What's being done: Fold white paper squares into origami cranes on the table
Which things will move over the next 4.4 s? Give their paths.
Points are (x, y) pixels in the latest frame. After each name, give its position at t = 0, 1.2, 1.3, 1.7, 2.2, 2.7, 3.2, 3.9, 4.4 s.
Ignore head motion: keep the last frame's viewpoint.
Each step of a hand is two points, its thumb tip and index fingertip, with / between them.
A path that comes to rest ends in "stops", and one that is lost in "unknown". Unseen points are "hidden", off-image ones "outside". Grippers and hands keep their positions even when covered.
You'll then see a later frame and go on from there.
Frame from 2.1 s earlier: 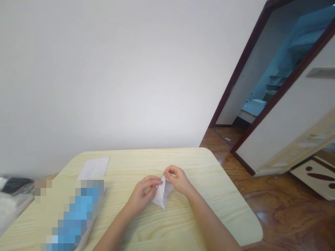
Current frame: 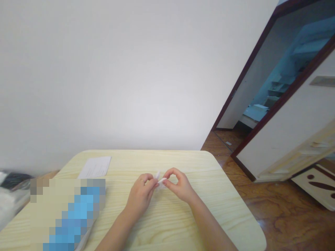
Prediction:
right hand: (164, 181)/(164, 177) (160, 184)/(162, 183) (161, 183)/(162, 183) (162, 182)/(162, 184) (163, 182)/(163, 183) (164, 181)/(163, 182) (165, 180)/(162, 179) (165, 180)/(163, 180) (163, 184)/(162, 184)

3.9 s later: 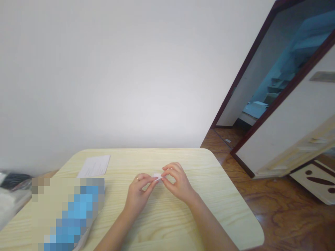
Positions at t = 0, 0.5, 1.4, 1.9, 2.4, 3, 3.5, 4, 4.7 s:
folded white origami paper: (158, 178) (159, 183) (152, 175) (159, 178) (157, 177) (160, 185) (161, 195) stops
left hand: (155, 182)/(158, 180) (156, 182)/(157, 182) (148, 173)/(148, 173) (154, 179)/(155, 174) (154, 179)/(155, 175) (156, 179)/(158, 179) (160, 184)/(162, 183) (158, 184)/(161, 186) (158, 184)/(160, 186)
right hand: (164, 178)/(162, 178) (162, 182)/(161, 182) (157, 182)/(156, 179) (159, 177)/(157, 177) (157, 179)/(154, 180) (164, 176)/(163, 170) (161, 180)/(160, 179) stops

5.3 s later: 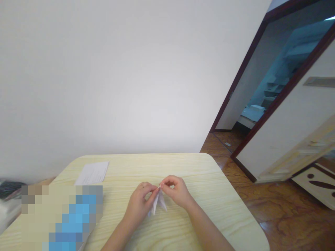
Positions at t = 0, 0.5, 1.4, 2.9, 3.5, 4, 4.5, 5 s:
folded white origami paper: (159, 199) (164, 195) (161, 193) (159, 192) (158, 195) (159, 195) (152, 182) (156, 178)
left hand: (158, 190)/(159, 192) (158, 191)/(162, 184) (156, 189)/(157, 188) (155, 189)/(157, 188) (155, 190)/(158, 188) (155, 188)/(156, 189) (147, 181)/(149, 180) (152, 185)/(154, 181)
right hand: (162, 185)/(161, 187) (168, 174)/(167, 179) (165, 181)/(164, 183) (163, 185)/(162, 186) (163, 188)/(161, 187) (165, 184)/(163, 185) (153, 195)/(152, 189) (157, 184)/(154, 183)

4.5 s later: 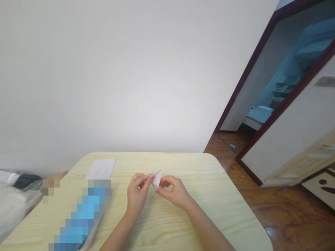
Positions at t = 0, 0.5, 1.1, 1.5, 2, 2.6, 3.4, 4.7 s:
folded white origami paper: (157, 179) (160, 175) (162, 183) (166, 195) (162, 198) (162, 196) (161, 195) (168, 187)
left hand: (152, 178)/(153, 177) (157, 181)/(158, 178) (158, 182)/(159, 183) (162, 186)/(162, 187) (163, 187)/(164, 188) (162, 187)/(164, 186) (162, 186)/(163, 187) (164, 192)/(167, 188)
right hand: (157, 191)/(156, 186) (161, 181)/(158, 180) (166, 180)/(164, 173) (167, 183)/(164, 181) (165, 184)/(165, 184) (166, 182)/(165, 183) (165, 182)/(165, 184) (172, 174)/(169, 173)

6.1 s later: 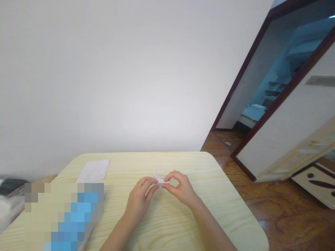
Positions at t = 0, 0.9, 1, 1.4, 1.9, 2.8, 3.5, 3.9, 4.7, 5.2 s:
right hand: (163, 185)/(165, 183) (165, 185)/(166, 183) (165, 185)/(167, 185) (165, 185)/(167, 182) (165, 185)/(167, 186) (163, 187)/(163, 188) (167, 182)/(166, 183) (159, 188)/(157, 186) (163, 184)/(162, 176) (164, 185)/(163, 184)

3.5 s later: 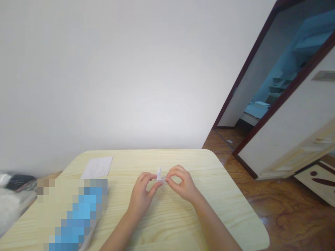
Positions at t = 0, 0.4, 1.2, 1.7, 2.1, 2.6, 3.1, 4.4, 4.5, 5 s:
folded white origami paper: (160, 178) (160, 177) (161, 175) (163, 177) (163, 177) (163, 181) (156, 172) (161, 180) stops
left hand: (159, 182)/(157, 178) (156, 182)/(158, 177) (157, 182)/(159, 179) (159, 184)/(161, 181) (159, 184)/(161, 182) (159, 184)/(160, 183) (147, 172)/(148, 174) (158, 182)/(159, 180) (158, 181)/(159, 178) (157, 181)/(158, 180)
right hand: (168, 179)/(168, 180) (161, 185)/(159, 182) (165, 181)/(164, 173) (166, 181)/(165, 180) (166, 181)/(165, 182) (167, 180)/(168, 182) (168, 173)/(167, 169) (163, 179)/(164, 177) (163, 179)/(163, 177) (164, 181)/(161, 180)

